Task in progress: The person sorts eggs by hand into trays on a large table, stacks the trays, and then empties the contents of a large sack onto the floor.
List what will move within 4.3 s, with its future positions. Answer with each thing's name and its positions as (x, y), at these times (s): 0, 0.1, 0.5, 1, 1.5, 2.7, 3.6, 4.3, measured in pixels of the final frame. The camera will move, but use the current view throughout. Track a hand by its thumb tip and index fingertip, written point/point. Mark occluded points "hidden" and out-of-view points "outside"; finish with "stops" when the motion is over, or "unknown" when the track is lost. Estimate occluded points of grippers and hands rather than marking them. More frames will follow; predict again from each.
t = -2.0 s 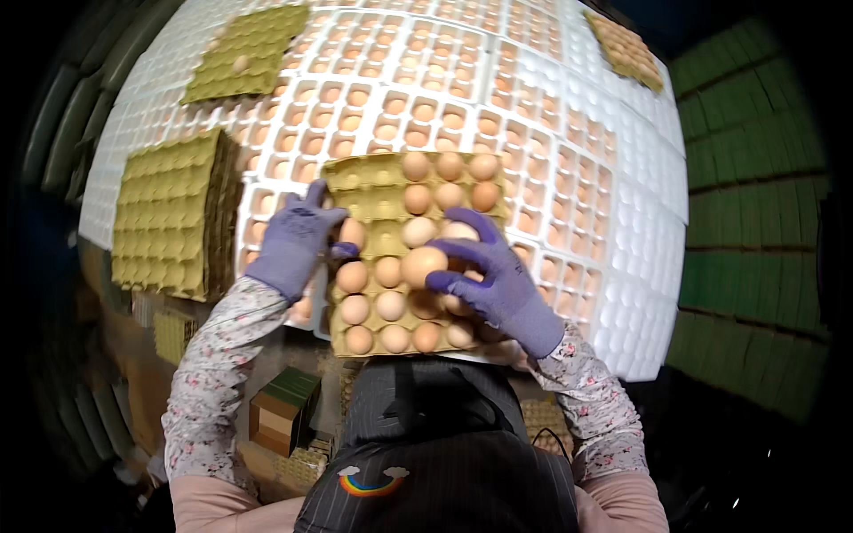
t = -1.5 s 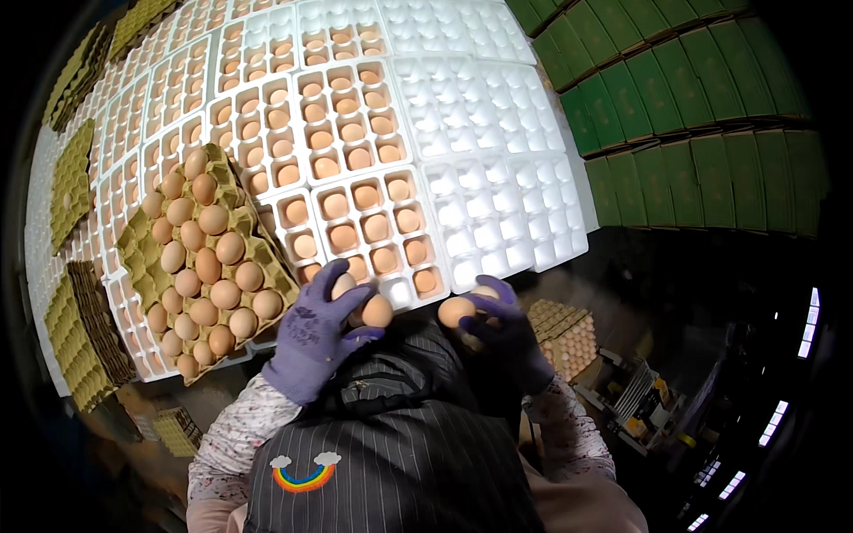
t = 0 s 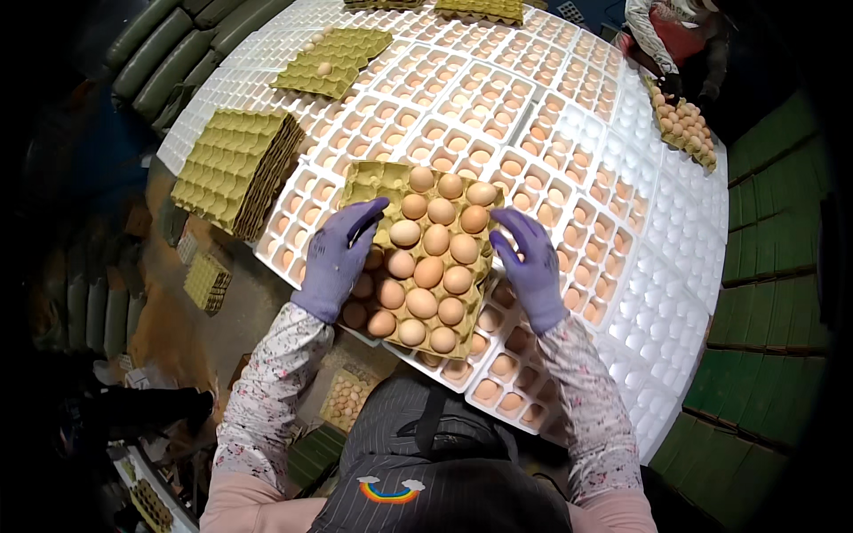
handful of brown eggs: (421, 179) (421, 179) (404, 162) (396, 183) (421, 209) hidden hidden hidden
handful of brown eggs: (481, 195) (481, 195) (481, 194) (470, 178) (511, 220) (601, 397) hidden hidden
handful of brown eggs: hidden hidden hidden hidden hidden hidden (408, 229) (357, 220)
handful of brown eggs: hidden hidden hidden hidden hidden hidden (478, 222) (469, 258)
left hand: (368, 236)/(378, 210) (385, 205)/(394, 182) (399, 156)/(411, 149) (400, 178)/(416, 169) (423, 195)/(434, 207) (609, 356)/(622, 329) (397, 233)/(410, 208) (352, 237)/(366, 217)
right hand: (499, 260)/(503, 236) (489, 213)/(493, 190) (478, 193)/(481, 174) (470, 175)/(471, 166) (518, 214)/(513, 210) (622, 371)/(633, 351) (456, 217)/(463, 212) (459, 270)/(475, 253)

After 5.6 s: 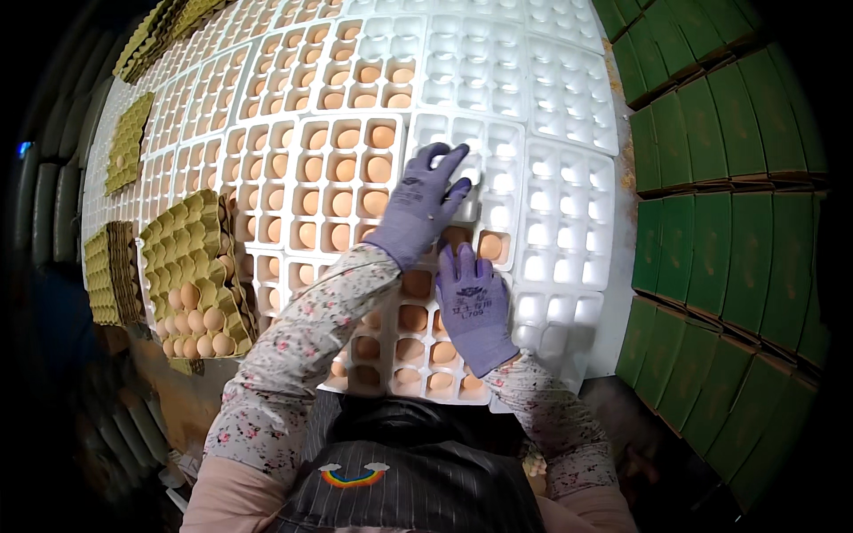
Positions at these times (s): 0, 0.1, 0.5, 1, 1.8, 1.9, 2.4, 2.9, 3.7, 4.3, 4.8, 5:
handful of brown eggs: (440, 197) (428, 211) (428, 211) (428, 211) (428, 211) (428, 211) (428, 211) (428, 211) (428, 211) hidden hidden hidden
handful of brown eggs: hidden hidden (154, 308) (153, 304) (137, 321) (145, 325) (165, 317) (410, 155) (425, 146) hidden hidden hidden
handful of brown eggs: hidden hidden (169, 303) (175, 284) (190, 311) (191, 317) (355, 358) (506, 169) (493, 170) hidden hidden hidden
handful of brown eggs: hidden hidden hidden hidden hidden hidden hidden hidden (212, 347) (212, 347) (210, 342) (169, 332)
left hand: (462, 189)/(464, 151) (477, 192)/(486, 154) (271, 310)/(264, 274) (163, 300)/(163, 279) (140, 315)/(149, 296) (149, 321)/(153, 304) (170, 318)/(164, 301) (423, 169)/(422, 142) (383, 191)/(386, 150) (187, 351)/(172, 329) stops
right hand: (445, 284)/(444, 253) (434, 294)/(434, 272) (307, 318)/(299, 294) (196, 291)/(194, 268) (200, 324)/(205, 296) (196, 321)/(205, 287) (369, 332)/(355, 319) (501, 185)/(508, 159) (483, 170)/(488, 148) (262, 337)/(248, 313) (227, 350)/(226, 323) (186, 337)/(180, 311)

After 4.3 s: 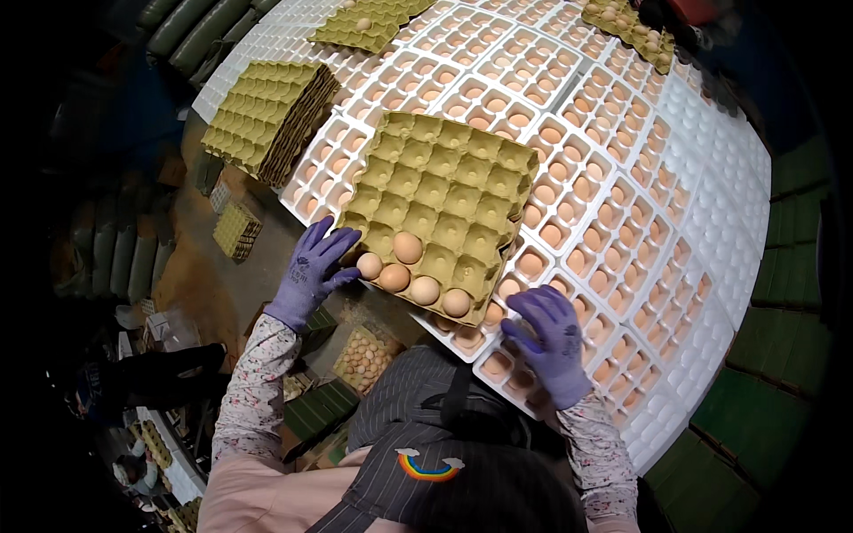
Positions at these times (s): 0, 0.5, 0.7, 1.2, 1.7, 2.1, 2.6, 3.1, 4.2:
handful of brown eggs: (381, 272) (379, 262) (359, 257) (401, 262) (673, 264) (686, 231) (706, 224) hidden hidden
handful of brown eggs: (441, 296) (435, 288) (435, 255) (523, 287) (690, 330) (710, 247) (714, 247) hidden hidden
left hand: (359, 268)/(361, 234) (367, 267)/(370, 243) (364, 272)/(372, 236) (398, 278)/(409, 257) (672, 285)/(679, 256) (694, 238)/(698, 223) (710, 227)/(716, 204) (364, 209)/(342, 178) (363, 177)/(364, 165)
right hand: (514, 323)/(523, 295) (439, 306)/(458, 280) (430, 269)/(436, 237) (567, 261)/(513, 254) (677, 330)/(687, 318) (694, 248)/(705, 234) (721, 238)/(725, 221) (518, 312)/(532, 272) (502, 227)/(524, 218)

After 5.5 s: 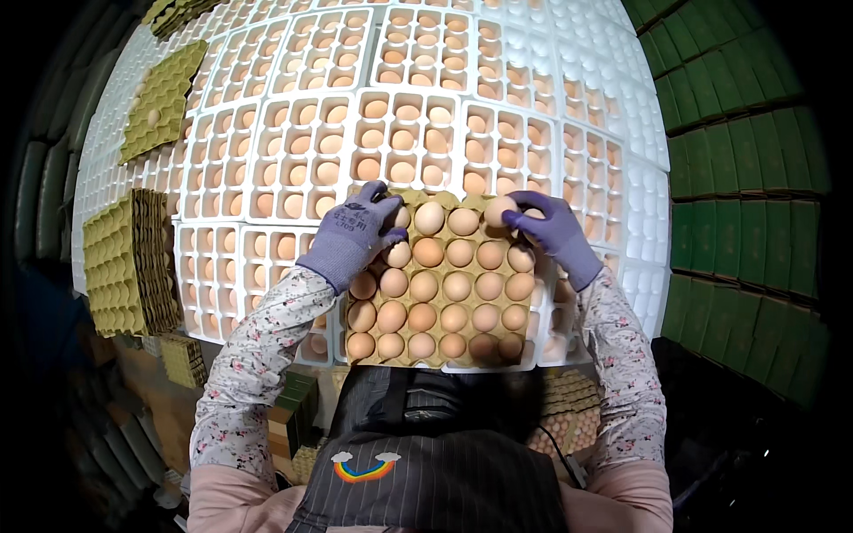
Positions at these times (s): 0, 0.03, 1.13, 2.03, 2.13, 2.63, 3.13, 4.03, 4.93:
handful of brown eggs: (393, 217) (393, 217) (607, 341) stops
handful of brown eggs: (509, 215) (515, 213) (646, 348) (636, 338) stops
handful of brown eggs: hidden hidden hidden (487, 286) (487, 286) (353, 235) (382, 245) (510, 292) (664, 278)
handful of brown eggs: hidden hidden hidden (583, 278) (583, 278) (559, 227) (503, 251) (576, 279) (637, 298)
left hand: (400, 223)/(392, 196) (400, 226)/(393, 195) (603, 363)/(618, 346) (589, 331)/(597, 293) (504, 283)/(495, 251) (346, 238)/(343, 214) (389, 241)/(377, 227) (444, 249)/(482, 264) (620, 288)/(627, 264)
right hand: (507, 225)/(501, 201) (510, 219)/(497, 198) (633, 355)/(643, 340) (644, 308)/(653, 296) (648, 295)/(655, 280) (549, 234)/(545, 216) (489, 262)/(499, 241) (594, 255)/(550, 257) (635, 295)/(634, 278)

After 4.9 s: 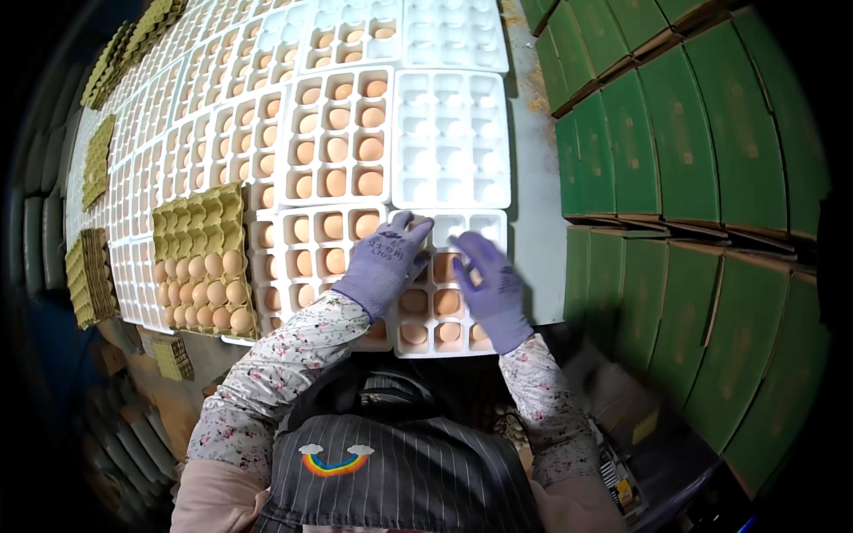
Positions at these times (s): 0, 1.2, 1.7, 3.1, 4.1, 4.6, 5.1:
handful of brown eggs: hidden (148, 264) (186, 258) (422, 156) hidden hidden hidden
handful of brown eggs: hidden (231, 260) (191, 257) (484, 152) hidden hidden hidden
handful of brown eggs: hidden hidden hidden hidden (238, 280) (194, 287) (219, 279)
left hand: (423, 255)/(432, 219) (129, 254)/(138, 247) (181, 273)/(180, 253) (473, 136)/(471, 101) (172, 299)/(167, 277) (177, 278)/(171, 257) (187, 296)/(184, 275)
right hand: (456, 263)/(449, 238) (232, 270)/(240, 246) (194, 270)/(200, 242) (482, 149)/(481, 117) (229, 274)/(236, 260) (191, 302)/(193, 271) (216, 294)/(221, 275)

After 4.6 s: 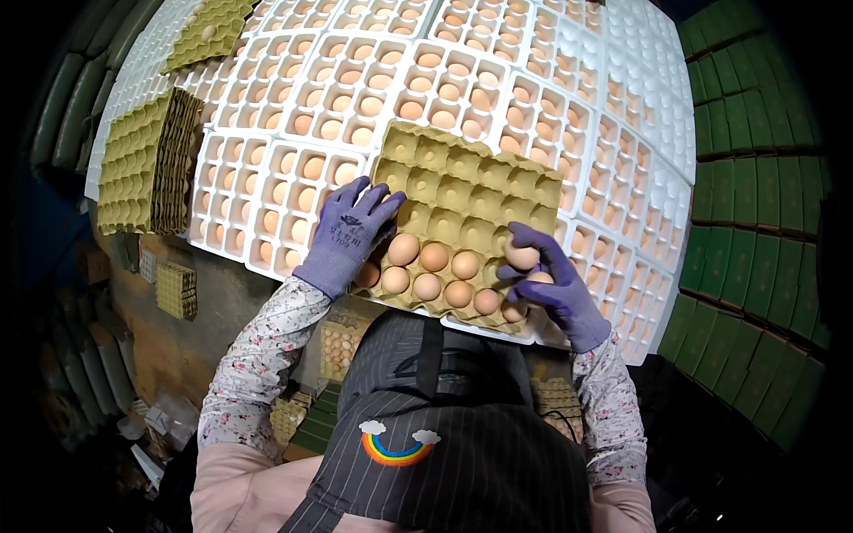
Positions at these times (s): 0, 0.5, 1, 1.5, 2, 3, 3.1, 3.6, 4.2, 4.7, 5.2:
handful of brown eggs: (375, 220) (399, 243) (398, 270) (624, 236) (649, 180) hidden hidden hidden hidden hidden hidden
handful of brown eggs: (529, 265) (494, 255) (498, 258) (638, 272) (662, 205) hidden hidden hidden hidden hidden hidden
handful of brown eggs: hidden hidden hidden hidden hidden (371, 271) (364, 273) (422, 286) (466, 269) (650, 138) (656, 122)
handful of brown eggs: hidden hidden hidden hidden hidden (514, 308) (519, 307) (510, 295) (567, 277) (678, 176) (667, 154)
left hand: (385, 225)/(398, 195) (408, 256)/(404, 225) (406, 292)/(403, 242) (623, 250)/(621, 219) (652, 186)/(657, 171) (376, 290)/(371, 250) (358, 291)/(363, 257) (424, 300)/(425, 274) (446, 232)/(471, 259) (652, 150)/(647, 126) (669, 122)/(669, 107)
right hand: (522, 281)/(514, 243) (484, 271)/(494, 251) (494, 266)/(496, 248) (646, 273)/(641, 259) (655, 209)/(655, 194) (506, 324)/(511, 291) (514, 318)/(521, 283) (510, 297)/(506, 283) (605, 254)/(551, 252) (671, 180)/(680, 169) (663, 155)/(665, 145)

